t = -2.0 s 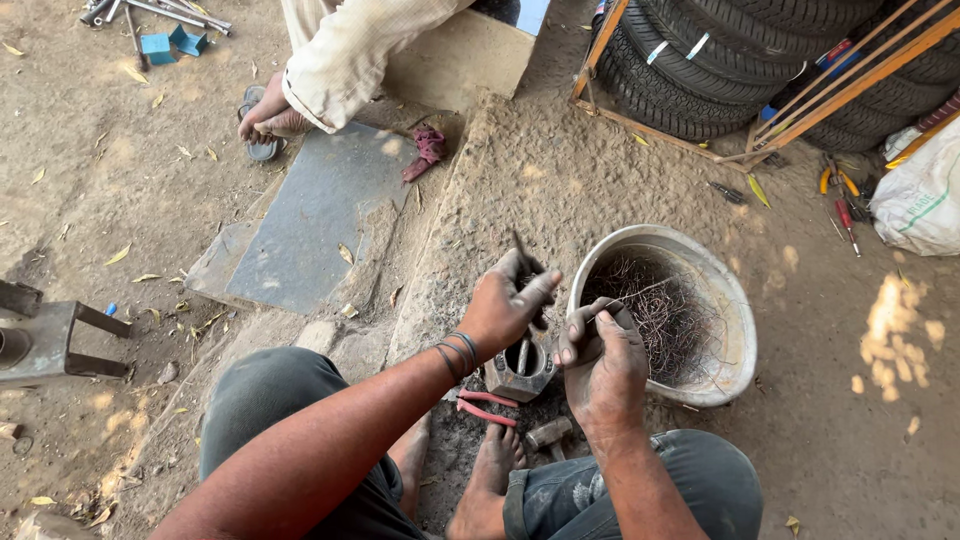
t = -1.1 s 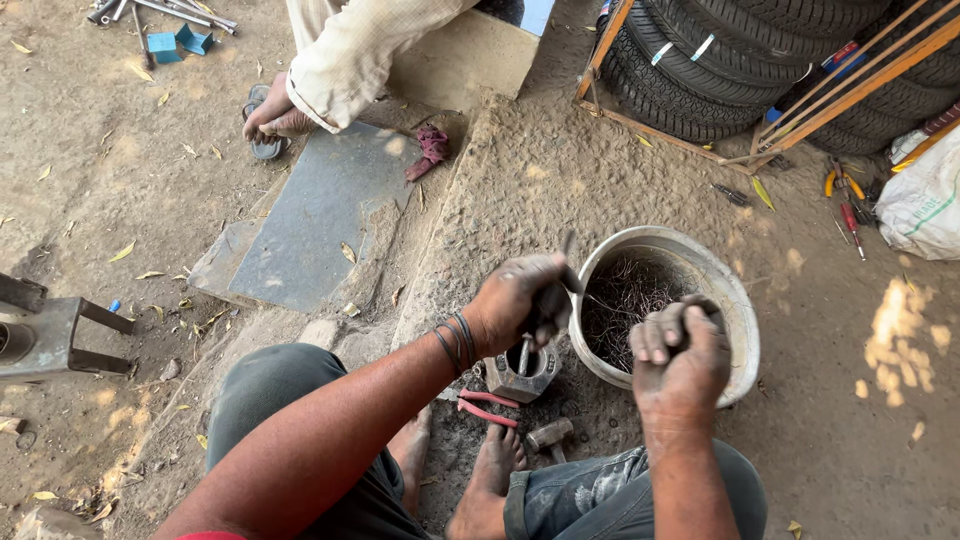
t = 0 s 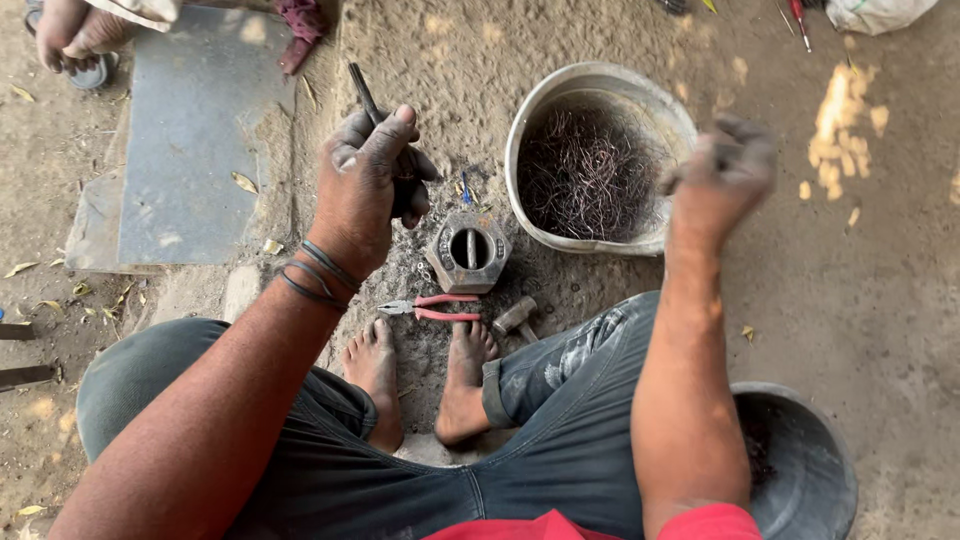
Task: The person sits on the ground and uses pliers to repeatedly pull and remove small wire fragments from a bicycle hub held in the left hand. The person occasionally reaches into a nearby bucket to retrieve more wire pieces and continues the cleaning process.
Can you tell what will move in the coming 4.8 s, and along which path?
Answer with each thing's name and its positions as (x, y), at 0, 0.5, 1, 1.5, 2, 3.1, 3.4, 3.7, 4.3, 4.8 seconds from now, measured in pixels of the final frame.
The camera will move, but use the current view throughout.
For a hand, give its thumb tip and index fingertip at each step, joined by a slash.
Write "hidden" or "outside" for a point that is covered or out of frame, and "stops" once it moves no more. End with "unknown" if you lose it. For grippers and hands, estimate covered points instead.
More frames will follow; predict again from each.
dark metal rotor with shaft: (396, 162) (416, 157) (422, 160) (427, 149) (458, 167) (464, 194) (466, 194) (396, 132) (399, 132) (434, 161)
left hand: (402, 113)/(410, 133) (374, 104)/(437, 135) (407, 129)/(451, 128) (411, 142)/(447, 105) (458, 165)/(479, 129) (465, 170)/(490, 151) (504, 231)/(462, 188) (439, 123)/(407, 131) (385, 98)/(399, 98) (426, 153)/(450, 129)
right hand: (707, 140)/(713, 131) (594, 189)/(610, 183) (579, 183)/(605, 175) (490, 167)/(496, 158) (476, 170)/(478, 154) (559, 130)/(557, 124) (582, 137)/(581, 136) (565, 140)/(566, 143) (503, 182)/(518, 176) (661, 124)/(657, 127)

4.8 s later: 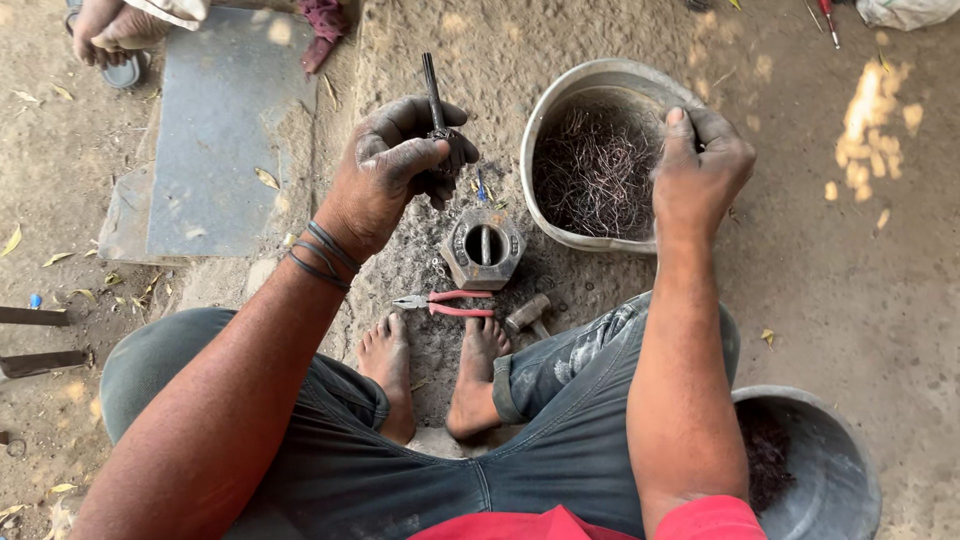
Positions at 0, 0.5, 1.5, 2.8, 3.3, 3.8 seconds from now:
dark metal rotor with shaft: (446, 150) (482, 154) (476, 135) (425, 117) (425, 120) (395, 75)
red-handled pliers: (446, 301) (446, 301) (434, 307) (502, 182) stops
left hand: (438, 142)/(462, 120) (473, 180)/(492, 122) (493, 164)/(496, 111) (461, 145)/(439, 83) (463, 152)/(444, 90) (414, 89)/(411, 59)
right hand: (674, 116)/(670, 119) (510, 173)/(520, 156) (426, 313)/(437, 308) (493, 218)/(502, 202) (497, 216)/(509, 186) (492, 217)/(497, 194)

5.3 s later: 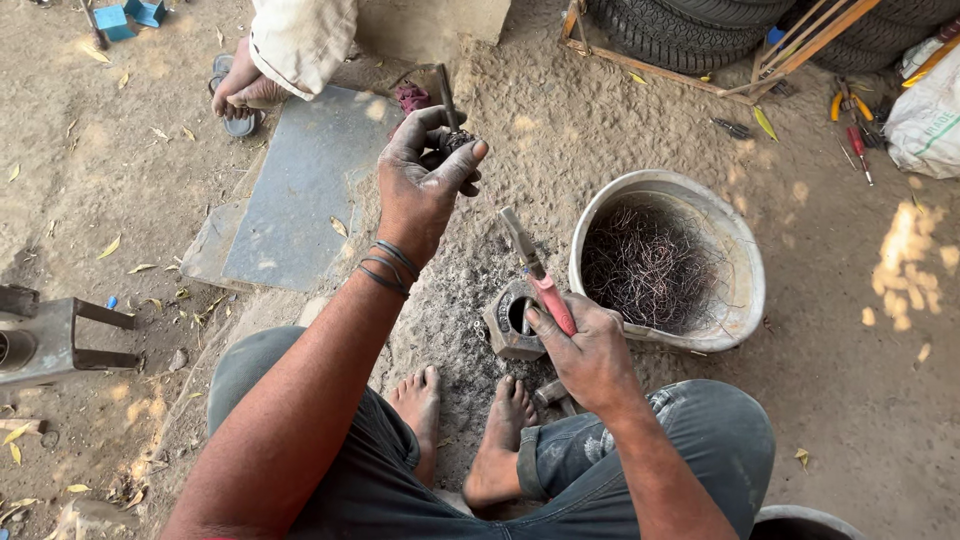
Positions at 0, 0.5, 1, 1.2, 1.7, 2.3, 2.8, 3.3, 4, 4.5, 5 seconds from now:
dark metal rotor with shaft: (454, 144) (476, 143) (551, 224) (557, 225) (402, 131) (447, 134) (504, 195) (532, 222) (554, 250) (530, 262) (562, 261)
red-handled pliers: (540, 280) (570, 270) (641, 244) (647, 242) (646, 245) (536, 302) (484, 359) stops
thin copper wire strand: hidden hidden hidden hidden hidden (483, 144) (565, 274) (588, 262) (621, 246) (562, 272) (550, 275)
left hand: (480, 147)/(464, 121) (505, 153)/(493, 119) (561, 236)/(560, 212) (571, 234)/(576, 211) (373, 92)/(380, 97) (422, 111)/(440, 104) (504, 175)/(510, 186) (555, 222)/(546, 216) (541, 215)/(566, 241) (533, 222)/(536, 257) (563, 255)/(562, 255)
right hand: (532, 314)/(541, 309) (560, 308)/(552, 305) (613, 275)/(603, 291) (623, 262)/(614, 275) (615, 263)/(605, 281) (540, 330)/(556, 338) (542, 274)/(557, 241) (568, 280)/(567, 284) (649, 242)/(641, 253) (568, 272)/(570, 265) (561, 283)/(574, 261)

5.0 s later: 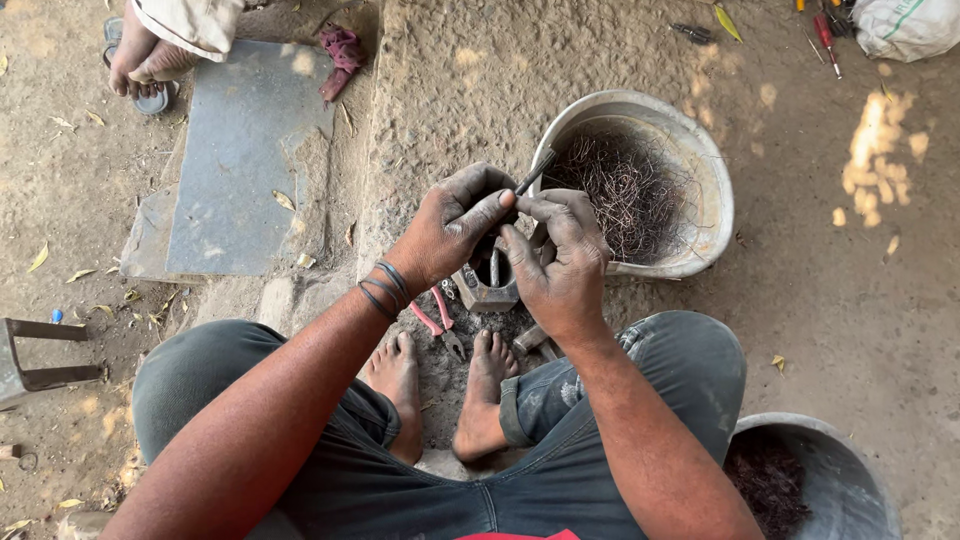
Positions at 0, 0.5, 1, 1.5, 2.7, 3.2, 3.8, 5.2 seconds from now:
dark metal rotor with shaft: (510, 202) (457, 179) (471, 205) (458, 172) (478, 211) (452, 177) (476, 210) (504, 207)
thin copper wire strand: (498, 220) (487, 225) (540, 194) hidden (536, 201) (542, 196) (548, 191) hidden
left hand: (508, 196)/(510, 195) (430, 142)/(465, 155) (470, 164)/(481, 189) (455, 153)/(459, 160) (486, 196)/(494, 193) (459, 155)/(458, 146) (483, 184)/(490, 193) (499, 247)/(489, 180)
right hand: (509, 227)/(520, 202) (499, 238)/(517, 241) (581, 196)/(591, 197) (526, 231)/(533, 227) (559, 202)/(547, 198) (512, 230)/(504, 241) (579, 182)/(574, 192) (565, 208)/(584, 237)

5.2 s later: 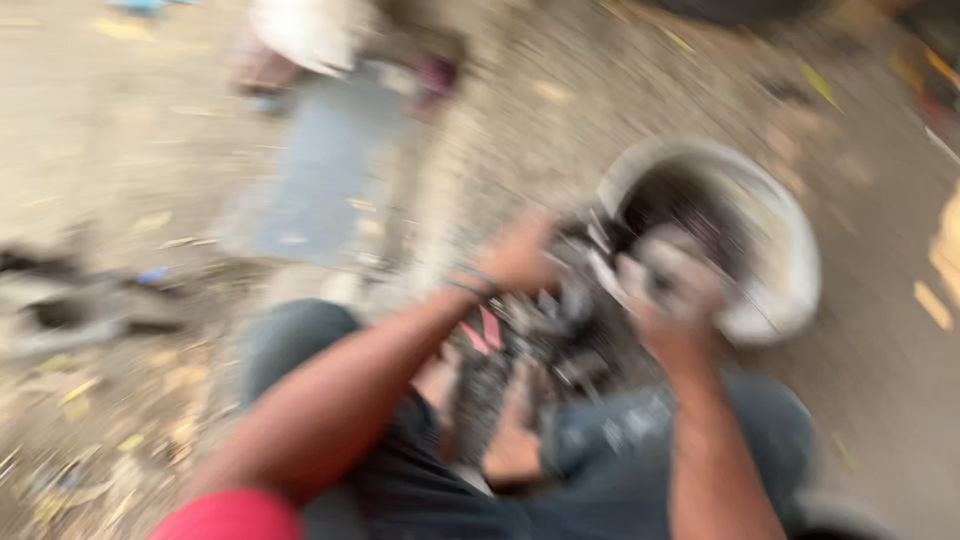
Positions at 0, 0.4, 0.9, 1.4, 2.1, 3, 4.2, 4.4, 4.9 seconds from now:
dark metal rotor with shaft: (578, 240) (617, 248) (584, 221) (607, 274) (554, 279) (561, 211) (604, 206) (601, 201) (549, 154)
red-handled pliers: (483, 333) (483, 333) (483, 333) (483, 333) (483, 333) (483, 333) (478, 305) (480, 305) (502, 289)
left hand: (566, 278)/(566, 213) (641, 273)/(644, 259) (597, 228)/(601, 216) (626, 297)/(622, 285) (571, 257)/(567, 258) (554, 216)/(568, 163) (610, 236)/(622, 175) (604, 225)/(611, 167) (556, 169)/(562, 105)
right hand: (643, 250)/(659, 281) (710, 222)/(710, 240) (619, 227)/(616, 246) (659, 226)/(653, 257) (798, 249)/(805, 250) (536, 312)/(545, 274) (472, 345)/(488, 332) (480, 344)/(493, 335) (520, 304)/(524, 277)

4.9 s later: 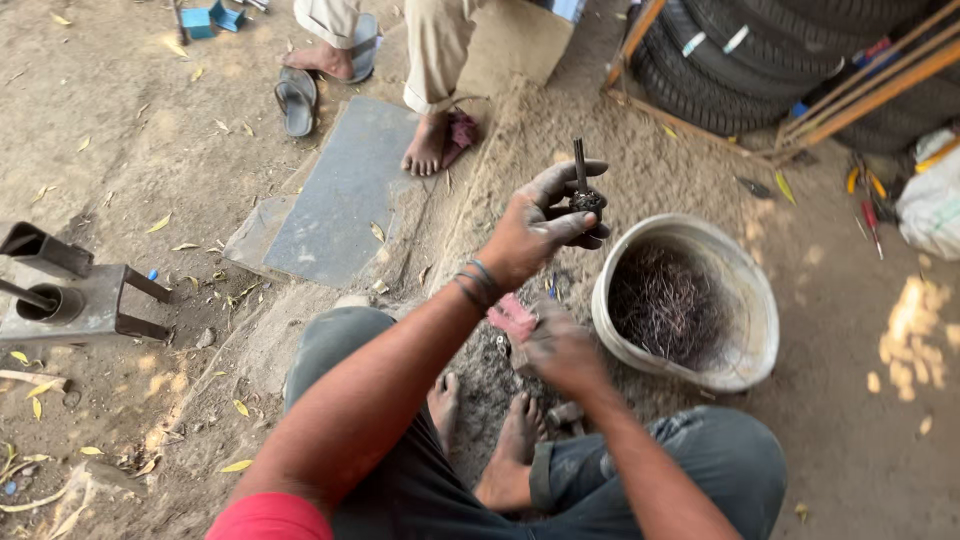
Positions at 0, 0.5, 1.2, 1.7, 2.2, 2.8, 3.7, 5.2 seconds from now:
dark metal rotor with shaft: (585, 204) (588, 238) (590, 248) (577, 254) (577, 236) (571, 253) (567, 253) (527, 185)
red-handled pliers: (514, 321) (702, 264) (650, 314) (625, 310) (637, 309) (609, 309) (591, 314) (561, 325)
left hand: (591, 217)/(601, 166) (589, 253)/(611, 206) (591, 267)/(616, 224) (579, 276)/(601, 233) (582, 252)/(603, 210) (578, 274)/(597, 231) (583, 240)/(588, 238) (553, 189)/(534, 176)
right hand: (527, 338)/(533, 314) (643, 316)/(651, 295) (617, 338)/(625, 325) (607, 338)/(620, 317) (611, 334)/(621, 335) (593, 339)/(608, 332) (572, 345)/(574, 321) (544, 358)/(544, 360)

